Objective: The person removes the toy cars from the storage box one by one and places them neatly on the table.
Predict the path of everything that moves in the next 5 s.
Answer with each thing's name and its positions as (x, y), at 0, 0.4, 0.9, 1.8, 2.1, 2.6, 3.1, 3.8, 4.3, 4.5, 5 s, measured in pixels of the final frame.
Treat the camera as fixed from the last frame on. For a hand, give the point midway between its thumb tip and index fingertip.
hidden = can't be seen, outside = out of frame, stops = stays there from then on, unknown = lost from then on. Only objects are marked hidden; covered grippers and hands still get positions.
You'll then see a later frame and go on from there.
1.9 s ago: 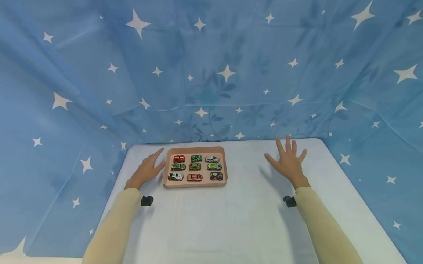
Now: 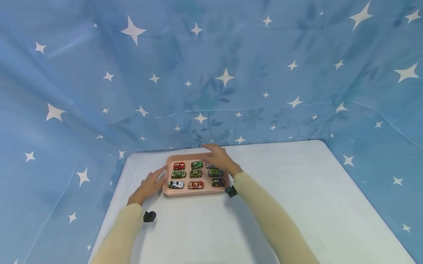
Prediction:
red toy car: (179, 166) (179, 166) (179, 166) (177, 165) (177, 164) (192, 154) (211, 147) (233, 149) (234, 157) (233, 161) (235, 163)
right hand: (203, 152) (188, 156) (181, 162) (178, 166) (178, 166) (192, 157) (213, 149) (234, 150) (236, 159) (236, 162) (237, 164)

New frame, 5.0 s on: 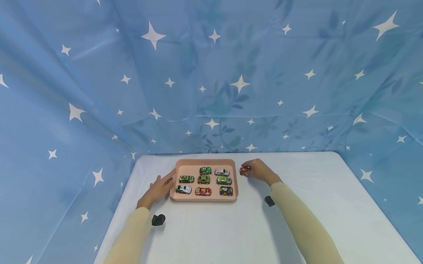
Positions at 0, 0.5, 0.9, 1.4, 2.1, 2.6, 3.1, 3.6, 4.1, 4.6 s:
right hand: (247, 171) (247, 157) (244, 155) (227, 151) (195, 152) (186, 160) (185, 171) (187, 179) (186, 180) (189, 174)

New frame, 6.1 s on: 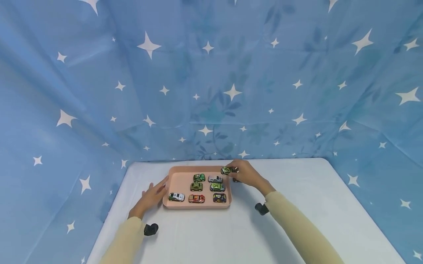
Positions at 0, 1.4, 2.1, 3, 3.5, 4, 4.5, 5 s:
light green patterned toy car: (229, 170) (242, 188) stops
right hand: (230, 173) (244, 190) (245, 188) (241, 178) (233, 170) (216, 168) (200, 172) (185, 182)

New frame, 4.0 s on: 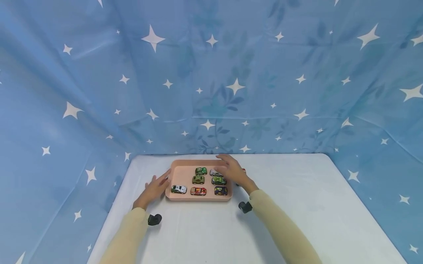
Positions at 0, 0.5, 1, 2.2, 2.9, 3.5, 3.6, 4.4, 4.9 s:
white and green toy car: (179, 189) (179, 189) (179, 189) (178, 189) (190, 175) (211, 170) (216, 170) (242, 175) (245, 185)
right hand: (218, 162) (202, 166) (188, 176) (181, 192) (192, 176) (214, 171) (218, 171) (246, 176) (249, 187)

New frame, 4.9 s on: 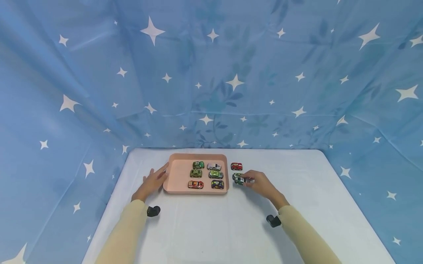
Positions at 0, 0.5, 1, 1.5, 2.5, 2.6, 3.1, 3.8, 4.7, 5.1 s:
right hand: (245, 181) (245, 188) (244, 189) (244, 189) (237, 168) (235, 166) (217, 158) (201, 156) (200, 164) (200, 165)

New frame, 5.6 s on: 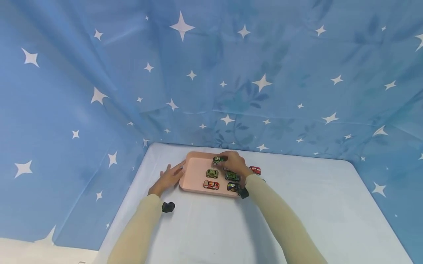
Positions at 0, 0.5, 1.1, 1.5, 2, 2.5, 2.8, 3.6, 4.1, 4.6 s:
dark green toy car: (219, 159) (236, 154) (260, 158) (271, 163) (275, 169) (274, 172) stops
right hand: (220, 161) (237, 156) (262, 160) (273, 165) (277, 172) (278, 174) (278, 174) (272, 160) (256, 155) (241, 151)

